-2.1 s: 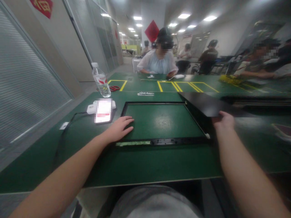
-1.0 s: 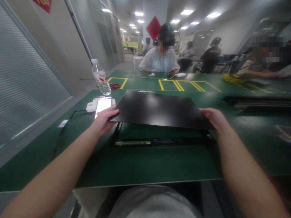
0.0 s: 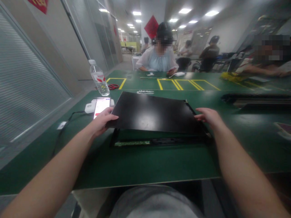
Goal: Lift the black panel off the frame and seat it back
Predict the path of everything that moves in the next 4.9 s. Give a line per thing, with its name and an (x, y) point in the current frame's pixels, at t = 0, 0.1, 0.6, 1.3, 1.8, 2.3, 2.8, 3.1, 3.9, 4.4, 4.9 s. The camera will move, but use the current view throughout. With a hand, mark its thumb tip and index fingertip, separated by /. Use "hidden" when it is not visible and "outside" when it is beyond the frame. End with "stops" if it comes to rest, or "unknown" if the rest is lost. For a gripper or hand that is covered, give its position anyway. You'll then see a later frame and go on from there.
left hand: (119, 118)/(117, 111) (120, 119)/(117, 111) (125, 124)/(120, 114) (127, 127)/(122, 117) (127, 127)/(124, 116) (127, 126)/(125, 116) (128, 127)/(125, 116) (128, 127)/(126, 116) (128, 127)/(126, 116) (126, 122)/(126, 114) (129, 120)/(127, 114)

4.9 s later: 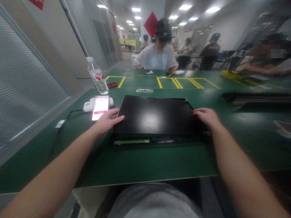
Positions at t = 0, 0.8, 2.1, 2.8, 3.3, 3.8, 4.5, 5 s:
left hand: (128, 118)/(126, 113) (128, 122)/(125, 119) (128, 123)/(124, 118) (128, 123)/(125, 114) (128, 124)/(126, 115) (132, 131)/(131, 117) (128, 137)/(137, 126) (128, 136)/(138, 130)

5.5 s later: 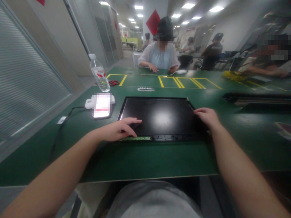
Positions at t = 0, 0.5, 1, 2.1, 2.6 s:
left hand: (130, 133)/(135, 139) (130, 133)/(134, 139) (126, 118)/(124, 110) (123, 112)/(122, 106) (127, 113)/(123, 105)

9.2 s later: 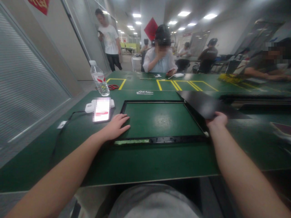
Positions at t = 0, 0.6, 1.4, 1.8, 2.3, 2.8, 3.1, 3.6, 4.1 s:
black flat panel: (211, 105) (211, 105) (197, 101) (174, 102) (161, 109) (152, 108) (152, 109) (155, 113) (156, 114)
left hand: (130, 126)/(130, 119) (130, 126)/(130, 119) (128, 119)/(128, 112) (115, 106)/(124, 107) (119, 111)/(122, 107) (118, 111)/(119, 107) (119, 113)/(120, 108) (125, 116)/(125, 112) (127, 117)/(126, 113)
right hand: (213, 112)/(216, 111) (212, 113)/(216, 112) (213, 106)/(216, 103) (216, 105)/(216, 100) (203, 109)/(204, 106) (196, 111)/(192, 108) (196, 111)/(194, 109) (197, 110)/(196, 110) (197, 111)/(196, 111)

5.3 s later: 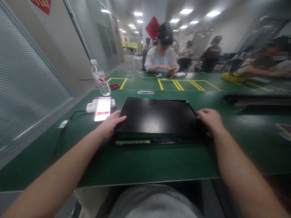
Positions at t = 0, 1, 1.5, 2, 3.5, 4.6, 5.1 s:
left hand: (129, 119)/(128, 112) (129, 119)/(127, 112) (129, 119)/(127, 112) (129, 120)/(128, 112) (127, 119)/(128, 112) (127, 118)/(124, 112) (128, 122)/(125, 118)

